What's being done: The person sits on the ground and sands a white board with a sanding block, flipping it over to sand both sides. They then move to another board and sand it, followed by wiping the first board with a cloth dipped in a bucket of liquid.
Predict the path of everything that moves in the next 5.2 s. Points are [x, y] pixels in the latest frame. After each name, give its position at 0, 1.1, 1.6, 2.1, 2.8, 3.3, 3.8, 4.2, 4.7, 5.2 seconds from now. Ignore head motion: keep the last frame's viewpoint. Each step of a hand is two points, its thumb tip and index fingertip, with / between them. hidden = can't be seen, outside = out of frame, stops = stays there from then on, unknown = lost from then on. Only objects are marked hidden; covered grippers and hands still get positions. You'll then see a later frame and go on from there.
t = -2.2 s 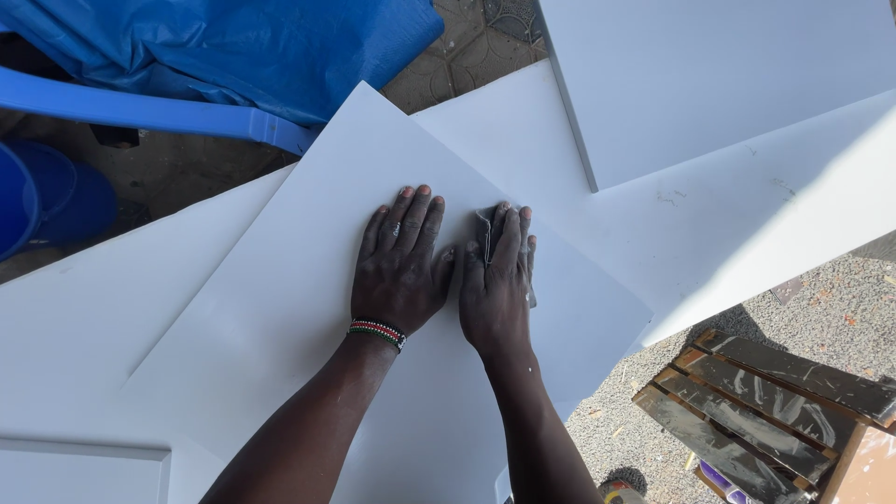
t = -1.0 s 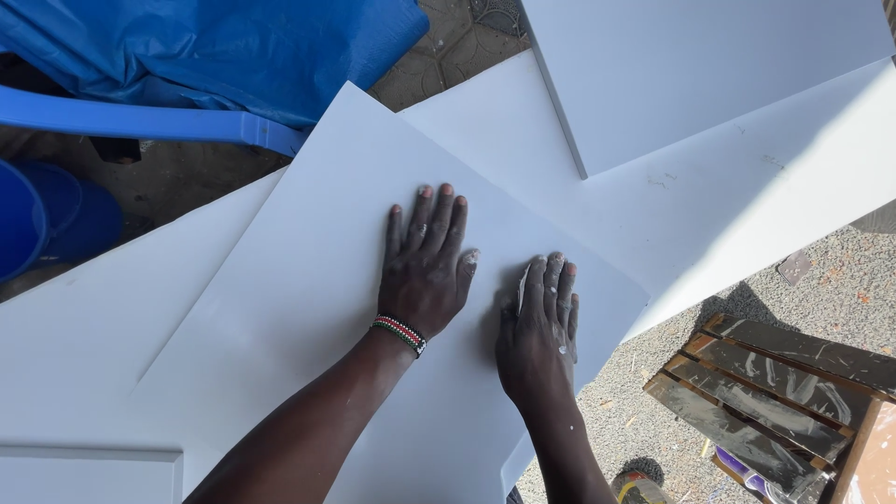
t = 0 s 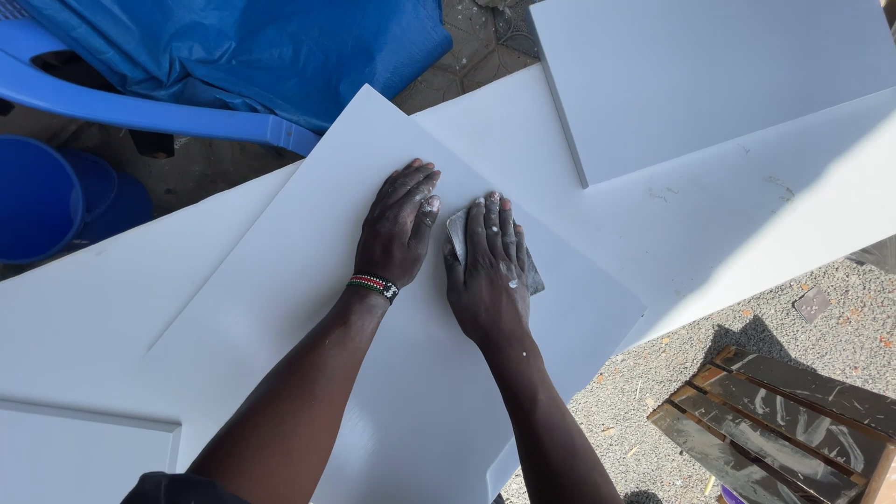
grey sandpaper sheet: [496, 255] [548, 314] [505, 261] [489, 244] [514, 264] [518, 277] [491, 423] outside outside [644, 483]
left hand: [436, 199]/[440, 176] [497, 248]/[498, 198] [379, 157]/[361, 127] [372, 162]/[367, 132] [368, 172]/[371, 135] [386, 178]/[379, 138] [432, 312]/[418, 257] [430, 458]/[455, 413] [456, 426]/[462, 387] [575, 345]/[590, 295]
right hand: [446, 254]/[478, 213] [510, 302]/[554, 265] [454, 244]/[505, 212] [435, 227]/[491, 199] [458, 251]/[501, 216] [457, 248]/[514, 226] [458, 409]/[475, 365] outside outside [632, 449]/[614, 448]

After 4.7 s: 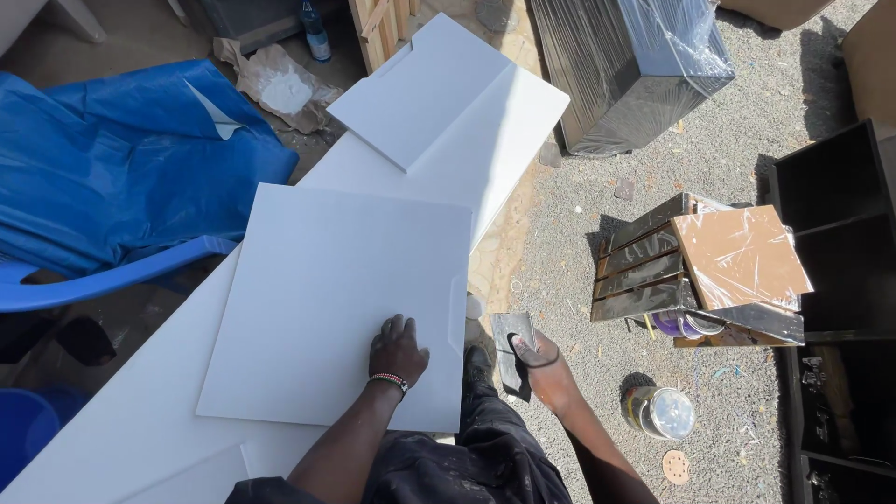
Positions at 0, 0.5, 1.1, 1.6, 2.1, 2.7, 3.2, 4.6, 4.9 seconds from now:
grey sandpaper sheet: [512, 353] [519, 291] [514, 256] [455, 231] [440, 245] stops
small white door panel with two hinge holes: [189, 480] [189, 480] [189, 480] [189, 480] [189, 480] [189, 480] outside outside [766, 451]
left hand: [423, 350]/[412, 325] [459, 260]/[446, 226] [437, 229]/[434, 228] [400, 244]/[394, 241] [413, 232]/[411, 239] [297, 387]/[299, 389] outside outside outside/[719, 461]
right hand: [516, 355]/[510, 334] [514, 285]/[508, 293] [507, 255]/[501, 258] [434, 263]/[426, 236] [432, 252]/[421, 239] [380, 344]/[371, 350] outside outside outside/[877, 496]

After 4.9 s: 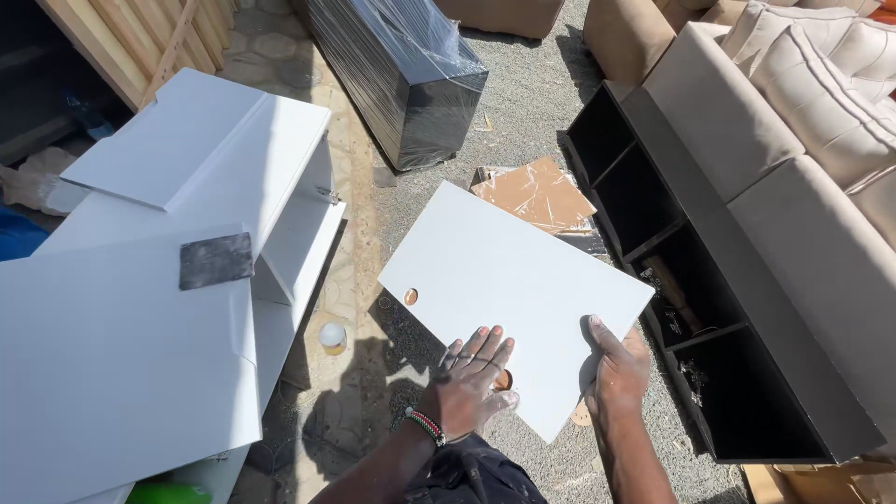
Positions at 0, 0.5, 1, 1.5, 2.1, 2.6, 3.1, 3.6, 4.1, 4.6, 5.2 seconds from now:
small white door panel with two hinge holes: [515, 301] [562, 266] [536, 246] [521, 217] [525, 215] [529, 230] [519, 233] [515, 242] stops
left hand: [508, 394]/[506, 335] [461, 249]/[445, 259] [469, 232]/[462, 238] [465, 213]/[447, 222] [478, 206]/[459, 220] [489, 204]/[464, 206] [475, 224]/[457, 235] [494, 282]/[491, 286] [534, 343]/[529, 347] [509, 296]/[500, 288] [518, 283]/[514, 279]
right hand: [588, 320]/[607, 302] [635, 260]/[631, 263] [590, 242]/[600, 256] [582, 211]/[592, 218] [584, 197]/[596, 203] [584, 225]/[590, 237] [587, 251]/[593, 257] [602, 304]/[602, 313] [566, 365]/[564, 365] [546, 297]/[537, 296] [549, 327]/[548, 315]

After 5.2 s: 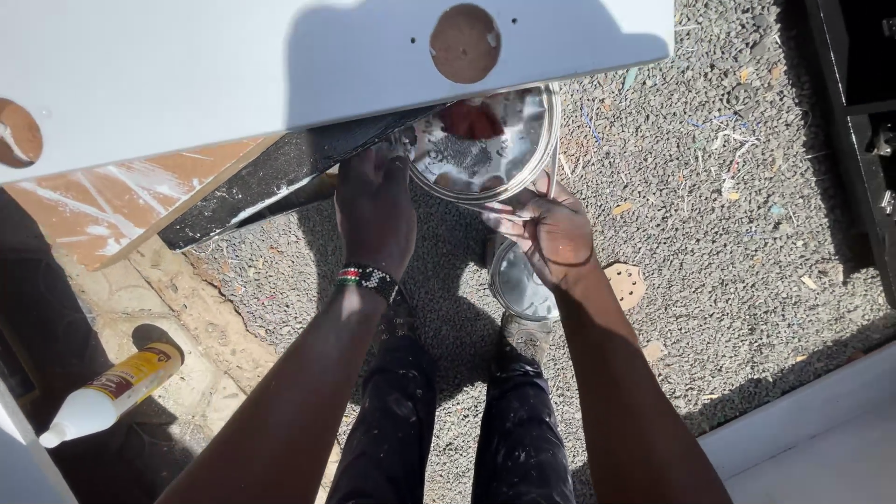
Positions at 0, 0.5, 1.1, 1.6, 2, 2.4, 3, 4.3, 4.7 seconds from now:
purple paint can: [479, 151] [561, 301] [567, 305] [561, 305] [561, 305] [563, 300] [552, 325] [560, 309] [547, 306]
round metal can lid: [476, 137] [566, 307] [571, 313] [503, 227] [455, 104] stops
orange cloth pad: [473, 118] [473, 118] [587, 289] [664, 294] [688, 306] [673, 303] [674, 333] [676, 330] [674, 323]
left hand: [403, 163]/[394, 142] [502, 325]/[494, 308] [511, 331]/[496, 328] [462, 273]/[449, 277] [483, 230]/[478, 226] [512, 319]/[498, 278] [489, 332]/[473, 298] [510, 291]/[491, 276] [487, 290]/[472, 273]
right hand: [531, 219]/[526, 181] [595, 378]/[594, 347] [561, 302]/[593, 306] [635, 310]/[687, 297] [648, 311]/[673, 312] [652, 299]/[642, 286] [647, 323]/[628, 305] [661, 326]/[647, 307] [654, 315]/[639, 294]

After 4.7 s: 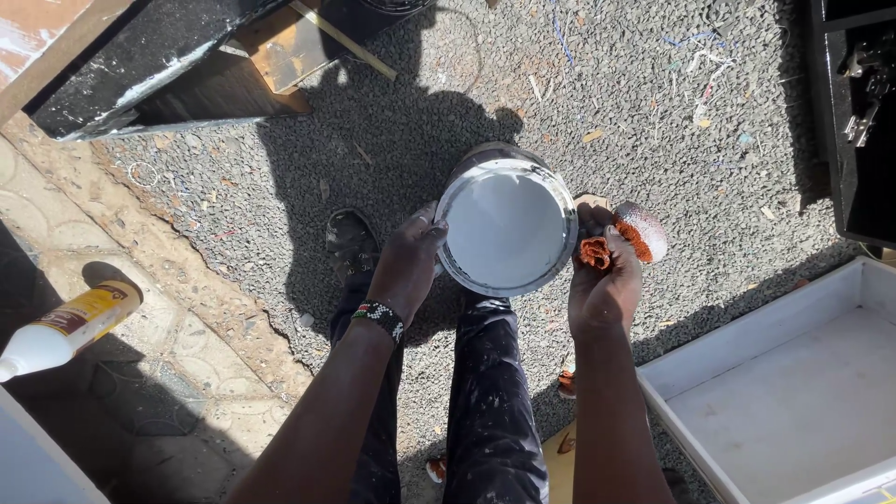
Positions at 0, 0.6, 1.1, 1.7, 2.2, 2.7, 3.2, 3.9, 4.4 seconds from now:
purple paint can: [504, 224] [528, 249] [522, 226] [521, 226] [524, 243] [533, 251] [513, 222] stops
orange cloth pad: [627, 238] [640, 262] [632, 237] [657, 242] [626, 265] [640, 277] [648, 244] [543, 263] [508, 262]
left hand: [444, 209]/[431, 195] [496, 248]/[477, 235] [473, 227]/[462, 211] [452, 229]/[444, 208] [482, 223]/[468, 212] [485, 253]/[466, 250] [454, 216]/[441, 207] [472, 238]/[464, 214] [458, 234]/[459, 228]
right hand: [609, 230]/[597, 211] [621, 251]/[615, 253] [611, 235]/[610, 236] [614, 226]/[632, 236] [600, 253]/[599, 250] [607, 257]/[606, 264] [594, 237]/[618, 227] [566, 258]/[551, 241] [515, 265]/[512, 245]

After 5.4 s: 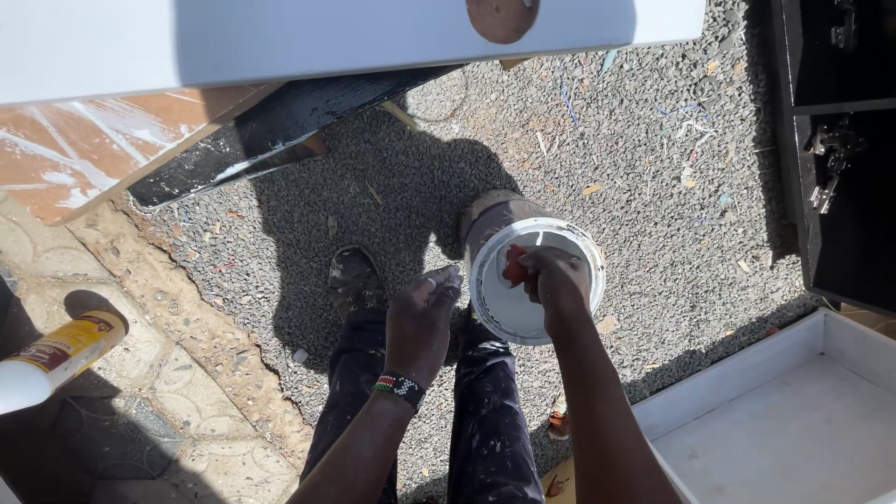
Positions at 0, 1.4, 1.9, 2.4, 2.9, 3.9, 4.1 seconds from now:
small white door panel with two hinge holes: [308, 36] [308, 36] [308, 36] [308, 36] [308, 36] outside outside
orange cloth pad: [518, 266] [519, 248] [516, 274] [504, 294] [495, 293] [678, 204] [690, 222]
left hand: [461, 278]/[459, 271] [453, 276]/[454, 263] [460, 272]/[460, 260] [464, 275]/[464, 262] [460, 272]/[463, 260] outside [560, 100]/[531, 72]
right hand: [523, 259]/[524, 259] [508, 251]/[519, 242] [534, 263]/[524, 266] [518, 285]/[512, 279] [509, 278]/[502, 283] [712, 214]/[676, 185] [729, 234]/[667, 194]

